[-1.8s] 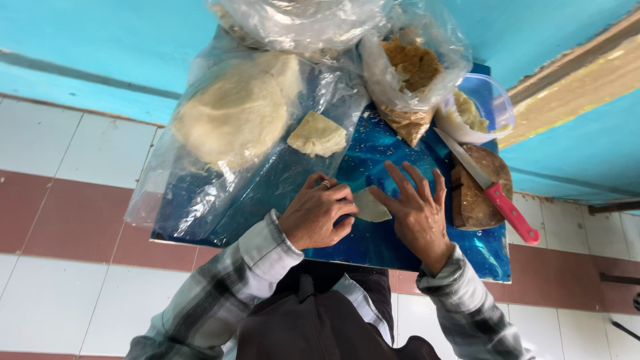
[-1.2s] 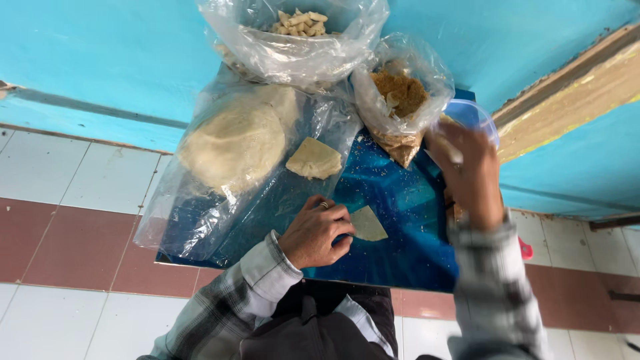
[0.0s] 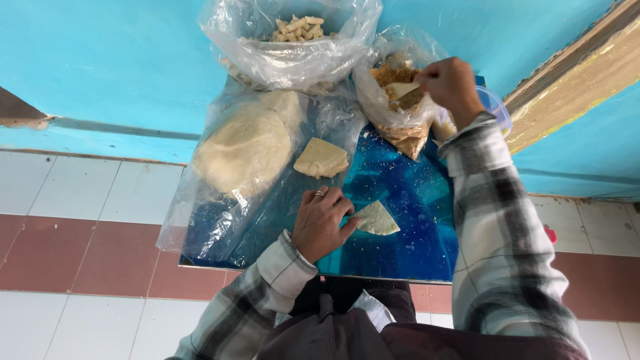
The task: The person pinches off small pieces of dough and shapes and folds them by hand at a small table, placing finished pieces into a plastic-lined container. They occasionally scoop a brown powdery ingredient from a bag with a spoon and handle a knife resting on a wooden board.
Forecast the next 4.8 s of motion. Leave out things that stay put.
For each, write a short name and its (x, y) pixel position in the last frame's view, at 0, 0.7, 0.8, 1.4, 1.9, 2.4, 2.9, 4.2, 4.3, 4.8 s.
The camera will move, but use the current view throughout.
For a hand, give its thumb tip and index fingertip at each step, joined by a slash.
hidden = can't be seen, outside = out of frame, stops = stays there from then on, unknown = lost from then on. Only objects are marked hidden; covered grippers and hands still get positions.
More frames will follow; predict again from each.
small white plastic spoon: (404, 90) (418, 88) (419, 97) (387, 216) (387, 216) (400, 216) (413, 198) (394, 96) stops
left hand: (356, 220)/(347, 217) (355, 220)/(347, 217) (354, 219)/(347, 216) (356, 217)/(347, 215) (364, 223)/(356, 212) (376, 227)/(372, 226) (384, 229)/(379, 228) (361, 220)/(358, 216) (363, 222)/(361, 216) (353, 230)/(365, 221)
right hand: (419, 77)/(418, 77) (449, 82)/(444, 83) (448, 92)/(444, 93) (415, 220)/(409, 214) (416, 219)/(412, 214) (430, 219)/(428, 217) (445, 203)/(441, 198) (386, 231)/(393, 224) (381, 231)/(389, 223) (371, 242)/(372, 226)

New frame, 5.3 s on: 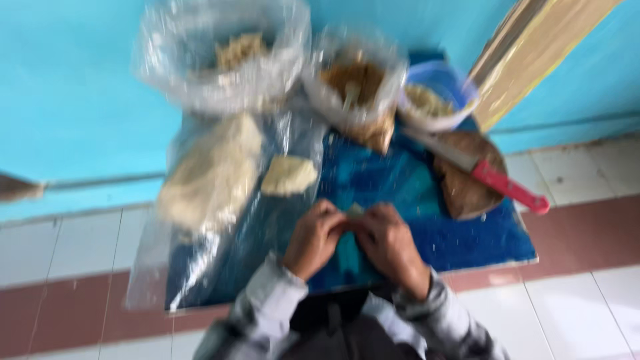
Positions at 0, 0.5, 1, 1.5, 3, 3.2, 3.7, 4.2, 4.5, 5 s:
thin pale dough wrapper: (353, 214) (357, 215) (355, 214) (353, 214) (354, 199) (362, 196) (239, 19) hidden hidden hidden
left hand: (346, 226)/(347, 221) (352, 224)/(349, 222) (352, 228)/(349, 224) (349, 220)/(346, 218) (350, 211)/(352, 199) (354, 195)/(351, 195) (234, 38)/(233, 21) (290, 165)/(288, 161) (281, 152)/(283, 149) (274, 150)/(275, 141)
right hand: (359, 230)/(354, 220) (359, 231)/(359, 224) (358, 219)/(363, 214) (360, 218)/(363, 217) (371, 217)/(357, 194) (374, 204)/(371, 177) (393, 198)/(392, 182) (355, 190)/(351, 176) (293, 159)/(287, 144) (287, 144)/(287, 138)

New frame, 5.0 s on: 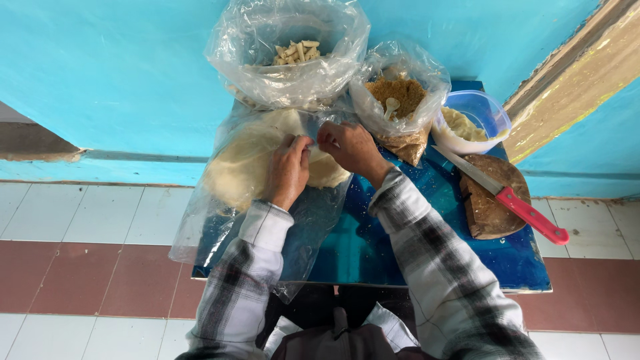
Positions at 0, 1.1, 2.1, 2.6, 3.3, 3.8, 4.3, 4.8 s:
thin pale dough wrapper: (322, 163) (378, 232) (382, 236) (381, 238) (382, 240) (388, 241) (382, 241) (389, 242)
left hand: (307, 150)/(310, 142) (360, 245)/(364, 244) (364, 262)/(372, 256) (356, 254)/(363, 253) (373, 261)/(375, 252) (374, 262)/(376, 255) stops
right hand: (320, 146)/(320, 141) (405, 251)/(391, 239) (445, 146)/(453, 138) (466, 148)/(464, 130) (408, 256)/(388, 231) (423, 241)/(408, 227) (394, 244)/(387, 235) (445, 197)/(451, 193)

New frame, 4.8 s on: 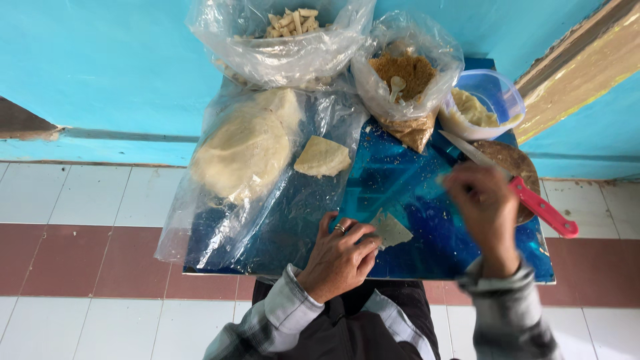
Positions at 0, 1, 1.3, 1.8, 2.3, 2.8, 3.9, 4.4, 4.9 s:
small white plastic spoon: (397, 87) (397, 87) (397, 87) (397, 84) (396, 86) (395, 87) (413, 103) (393, 226) (394, 232)
left hand: (373, 251)/(377, 247) (371, 252)/(375, 246) (371, 250)/(376, 245) (371, 249)/(375, 242) (368, 242)/(373, 237) (365, 239)/(368, 235) (360, 238)/(366, 231) (373, 234)/(373, 213) (372, 236)/(371, 221)
right hand: (449, 185)/(455, 180) (422, 240)/(391, 222) (452, 194)/(434, 181) (396, 99)/(412, 91) (393, 85)/(403, 80) (401, 77)/(399, 80) (443, 113)/(440, 104) (421, 231)/(414, 225) (423, 237)/(414, 230)

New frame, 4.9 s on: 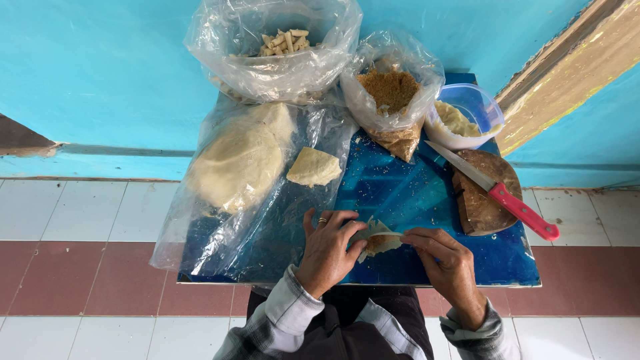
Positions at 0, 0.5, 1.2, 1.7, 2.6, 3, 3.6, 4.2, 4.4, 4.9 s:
small white plastic spoon: (386, 240) (389, 239) (403, 229) (400, 84) (385, 102) stops
left hand: (365, 244)/(363, 230) (367, 253)/(365, 237) (372, 253)/(371, 246) (352, 248)/(351, 240) (358, 244)/(355, 244) (371, 256)/(368, 243) (365, 241)/(364, 240) stops
right hand: (414, 245)/(406, 238) (419, 243)/(413, 236) (433, 231)/(426, 225) (424, 84)/(408, 76) (397, 244)/(401, 237) (388, 256)/(393, 239) (377, 244)/(376, 235) (380, 245)/(378, 240) (376, 236)/(380, 227) (377, 240)/(377, 233)

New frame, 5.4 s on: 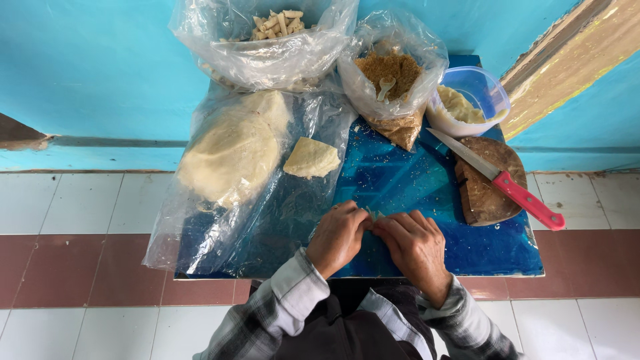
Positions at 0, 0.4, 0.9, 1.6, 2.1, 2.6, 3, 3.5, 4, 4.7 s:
thin pale dough wrapper: (373, 218) (379, 222) (380, 222) (379, 223) (378, 219) (377, 210) (383, 206) (363, 158) hidden hidden
left hand: (367, 225)/(367, 223) (371, 230)/(370, 225) (374, 229)/(372, 225) (371, 227)/(368, 226) (373, 223)/(370, 221) (372, 213)/(370, 211) (373, 205)/(369, 204) (349, 164)/(350, 155) (318, 164)/(318, 148) (319, 149)/(316, 148)
right hand: (378, 231)/(380, 224) (439, 161)/(443, 136) (456, 149)/(438, 135) (389, 235)/(383, 217) (384, 221)/(388, 217) (389, 215)/(383, 206) (384, 216)/(386, 193) (405, 207)/(416, 182) (428, 228)/(438, 208) (408, 222)/(412, 201)

